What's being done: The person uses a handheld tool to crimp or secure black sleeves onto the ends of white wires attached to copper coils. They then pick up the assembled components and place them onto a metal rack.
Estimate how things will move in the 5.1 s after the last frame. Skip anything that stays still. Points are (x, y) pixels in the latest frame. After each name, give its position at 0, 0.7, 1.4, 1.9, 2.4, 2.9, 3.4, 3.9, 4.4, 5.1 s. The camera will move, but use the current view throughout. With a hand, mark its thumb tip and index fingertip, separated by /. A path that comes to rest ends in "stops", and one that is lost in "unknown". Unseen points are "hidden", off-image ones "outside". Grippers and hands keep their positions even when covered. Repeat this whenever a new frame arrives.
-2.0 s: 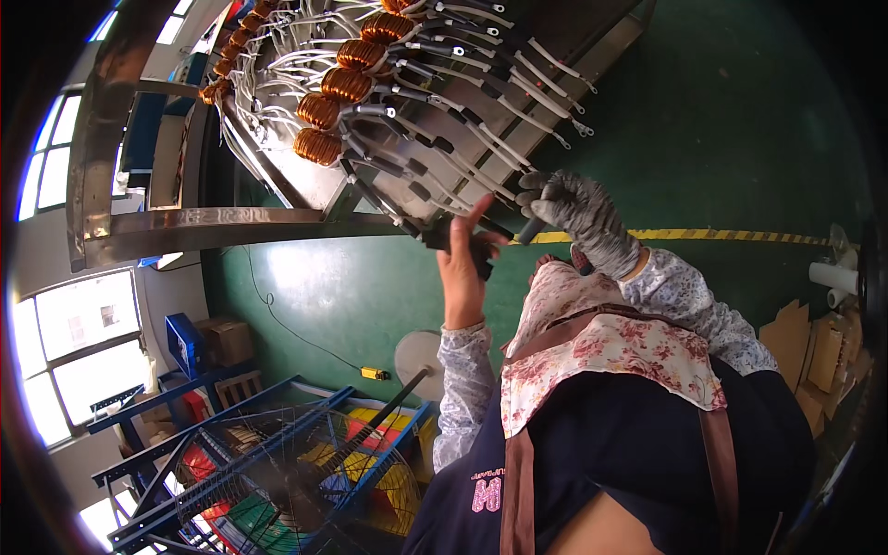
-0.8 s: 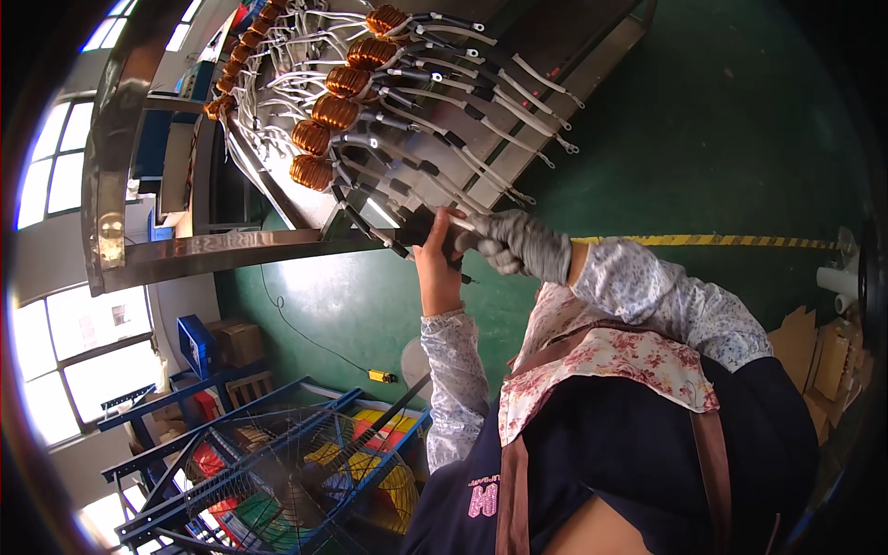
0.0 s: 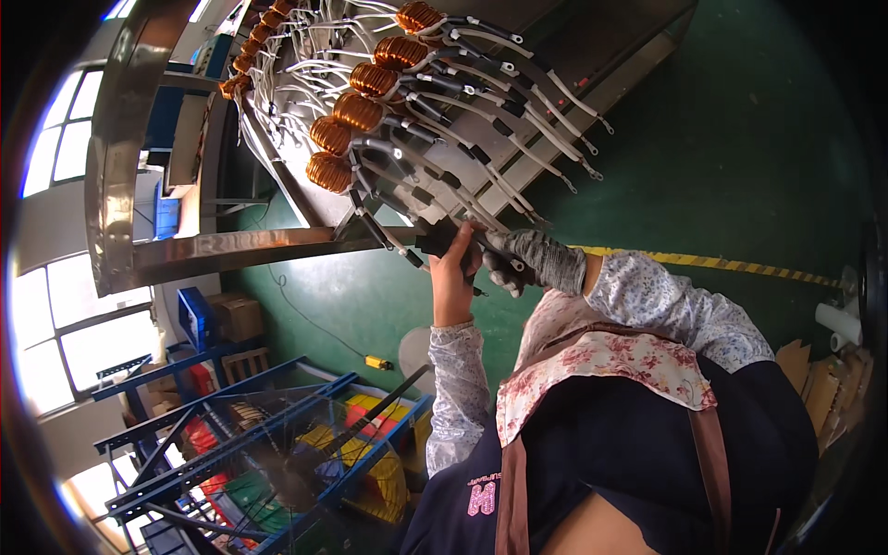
bunch of black sleeves: (440, 239) (448, 252) (447, 233) (446, 224) (452, 220) (445, 227) (444, 227) (447, 223) (443, 230) (461, 227)
black sleeve: (499, 254) (478, 245) (527, 253) (522, 258) (523, 248) (506, 236) (495, 238) (497, 239) hidden hidden
black sleeve: hidden hidden hidden hidden hidden hidden hidden hidden (493, 238) (549, 253)
left hand: (461, 224)/(473, 229) (452, 238)/(480, 246) (464, 217)/(465, 235) (468, 212)/(474, 215) (473, 203)/(480, 212) (468, 216)/(472, 221) (466, 213)/(474, 217) (469, 212)/(475, 215) (451, 220)/(465, 219) (482, 220)/(477, 203)
right hand: (488, 228)/(484, 258) (485, 259)/(481, 231) (535, 231)/(524, 229) (532, 252)/(526, 263) (529, 257)/(522, 261) (509, 236)/(518, 235) (503, 244)/(495, 261) (502, 232)/(504, 261) (495, 226)/(492, 246) (559, 235)/(548, 235)

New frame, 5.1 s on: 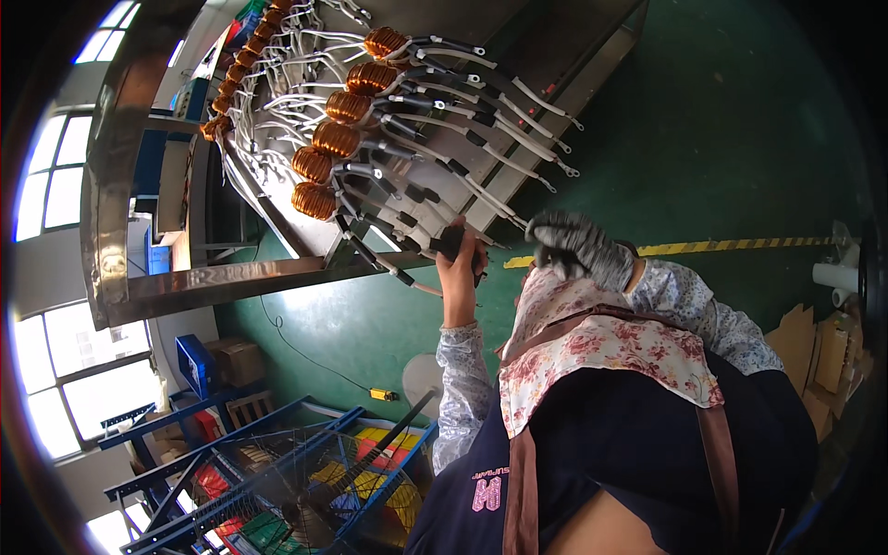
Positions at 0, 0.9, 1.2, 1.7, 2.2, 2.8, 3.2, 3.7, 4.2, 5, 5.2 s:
bunch of black sleeves: (450, 243) (449, 237) (450, 235) (448, 234) (447, 232) (447, 238) (448, 258) (461, 230) (459, 216) stops
black sleeve: (538, 254) (535, 259) (529, 259) (507, 247) (495, 242) (490, 238) hidden hidden hidden hidden hidden
black sleeve: hidden hidden hidden hidden hidden hidden (486, 253) (535, 220) (528, 243) (510, 230) (503, 237)
right hand: (546, 235)/(535, 237) (543, 267)/(534, 259) (536, 263)/(527, 254) (511, 237)/(510, 261) (495, 232)/(494, 248) (503, 230)/(508, 254) (499, 243)/(498, 225) (552, 211)/(539, 211) (542, 246)/(526, 241) (513, 218)/(508, 245) (508, 246)/(508, 236)

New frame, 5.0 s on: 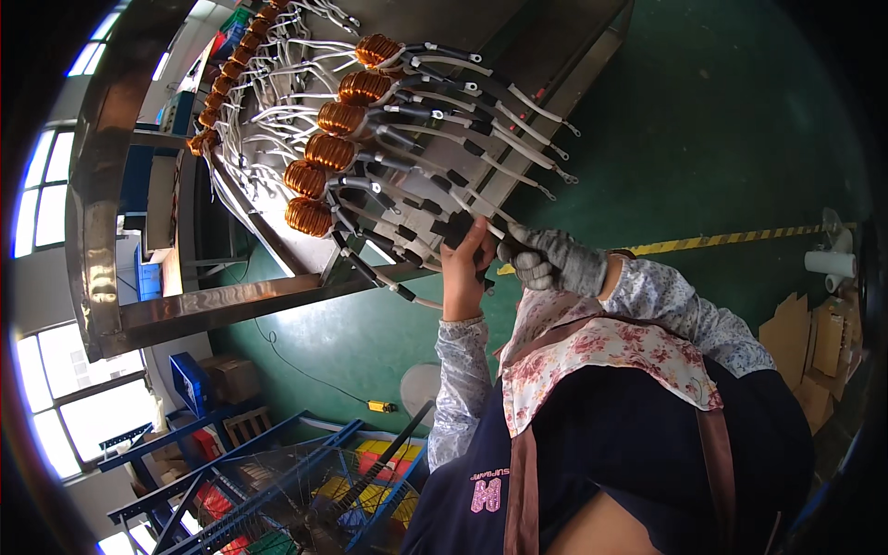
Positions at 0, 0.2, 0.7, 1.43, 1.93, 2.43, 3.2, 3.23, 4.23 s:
bunch of black sleeves: (457, 230) (455, 233) (450, 242) (476, 230) (463, 211) (460, 211) (461, 210) stops
black sleeve: (511, 241) (503, 248) (492, 228) hidden hidden hidden hidden hidden hidden
black sleeve: hidden hidden hidden (524, 210) (551, 238) (538, 240) (523, 224) (525, 223) (521, 214)
left hand: (478, 219)/(486, 229) (475, 222)/(484, 229) (457, 236)/(474, 232) (496, 218)/(509, 230) (480, 198)/(490, 200) (479, 197)/(489, 202) (481, 197)/(489, 205) (482, 195)/(490, 205) (483, 189)/(489, 203)
right hand: (513, 229)/(508, 257) (510, 257)/(507, 247) (505, 222)/(503, 241) (542, 183)/(527, 189) (560, 230)/(550, 245) (544, 231)/(536, 253) (529, 211)/(525, 240) (530, 209)/(526, 237) (522, 198)/(522, 222)

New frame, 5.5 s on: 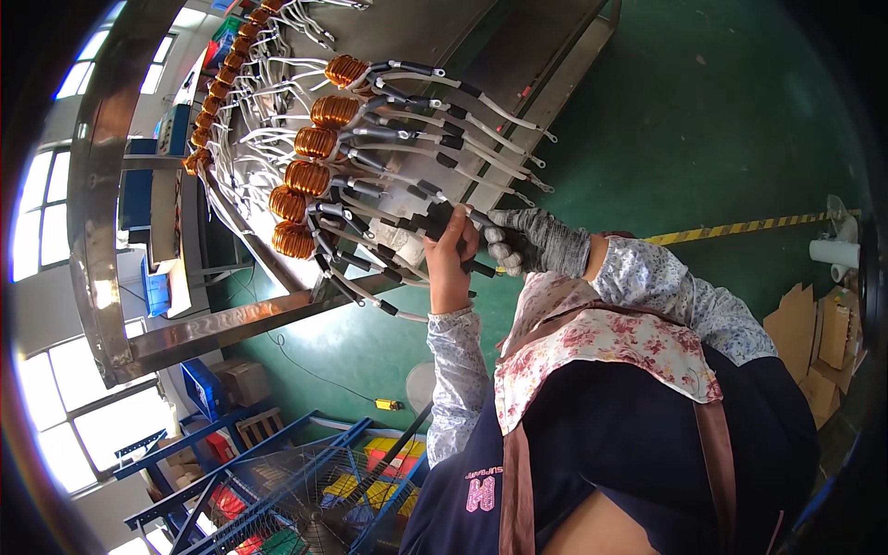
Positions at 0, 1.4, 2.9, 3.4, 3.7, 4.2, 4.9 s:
bunch of black sleeves: (438, 222) (480, 254) (515, 237) (481, 212) (471, 205) (467, 202) (464, 208)
black sleeve: hidden hidden (548, 220) (550, 206) (544, 217) (537, 218) (519, 205)
left hand: (460, 209)/(469, 211) (494, 254)/(482, 245) (539, 240)/(535, 248) (498, 204)/(505, 217) (486, 190)/(489, 207) (485, 188)/(494, 188) (486, 195)/(486, 209)
right hand: (494, 209)/(494, 233) (511, 243)/(505, 247) (534, 234)/(537, 220) (567, 189)/(565, 183) (555, 215)/(544, 225) (548, 214)/(533, 225) (519, 200)/(513, 204)

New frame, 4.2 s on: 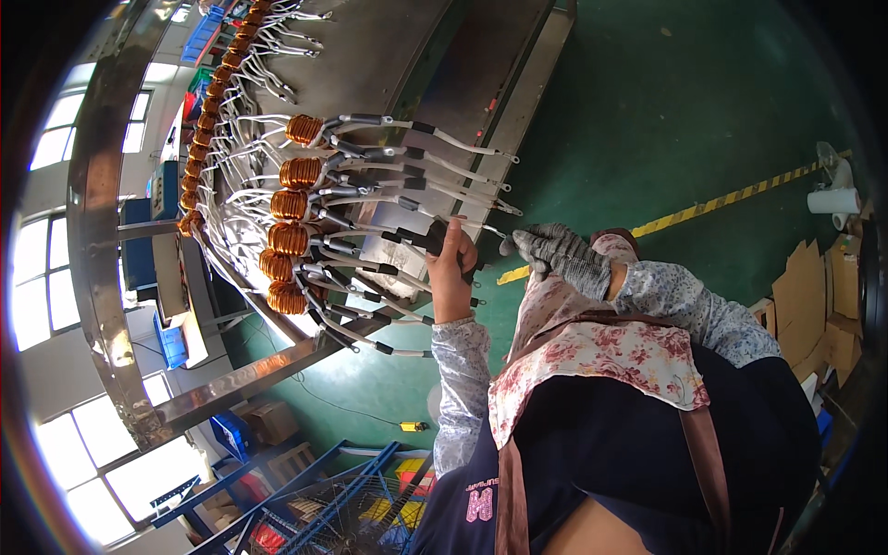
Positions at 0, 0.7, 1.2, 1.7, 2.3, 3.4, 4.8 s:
bunch of black sleeves: (438, 240) (436, 246) (435, 257) (434, 265) (447, 224) (439, 222) (438, 225)
black sleeve: (508, 244) (489, 233) (467, 237) (465, 215) hidden hidden hidden
black sleeve: hidden hidden hidden (478, 229) (538, 218) (514, 227) (498, 220)
left hand: (453, 223)/(463, 220) (456, 229)/(459, 243) (446, 238)/(454, 245) (451, 246)/(455, 243) (459, 208)/(469, 205) stops
right hand: (518, 239)/(506, 250) (487, 229)/(484, 233) (474, 224)/(480, 246) (478, 236)/(476, 216) (542, 214)/(536, 222) (519, 219)/(508, 228) (497, 212)/(493, 215)

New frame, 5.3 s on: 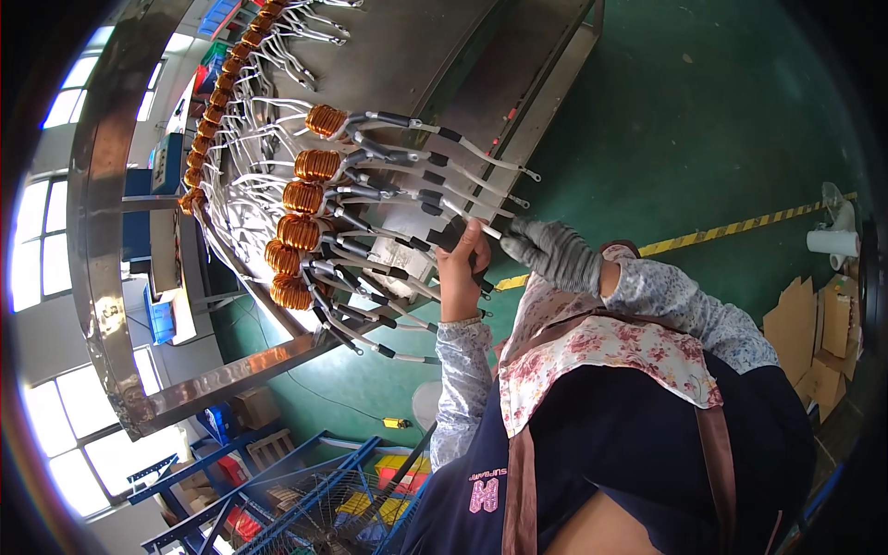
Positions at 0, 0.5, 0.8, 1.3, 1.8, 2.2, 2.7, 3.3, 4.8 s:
bunch of black sleeves: (452, 236) (452, 244) (448, 254) (493, 230) (473, 218) (464, 220) (466, 216) (468, 231) (460, 228)
black sleeve: (508, 239) (493, 225) hidden hidden hidden hidden hidden hidden hidden
black sleeve: hidden hidden (486, 232) (537, 215) (552, 228) (548, 240) (540, 235) (534, 235) hidden
left hand: (474, 222)/(484, 226) (459, 233)/(469, 224) (463, 237)/(476, 240) (515, 217)/(524, 215) (488, 208)/(497, 225) (480, 203)/(495, 208) (482, 197)/(499, 204) (489, 213)/(505, 218) (481, 210)/(495, 216)
right hand: (504, 239)/(504, 244) (502, 216)/(499, 239) (506, 213)/(503, 235) (538, 189)/(521, 189) (554, 225)/(548, 229) (545, 239)/(537, 237) (551, 227)/(536, 239) (532, 244)/(537, 233) (515, 210)/(508, 233)

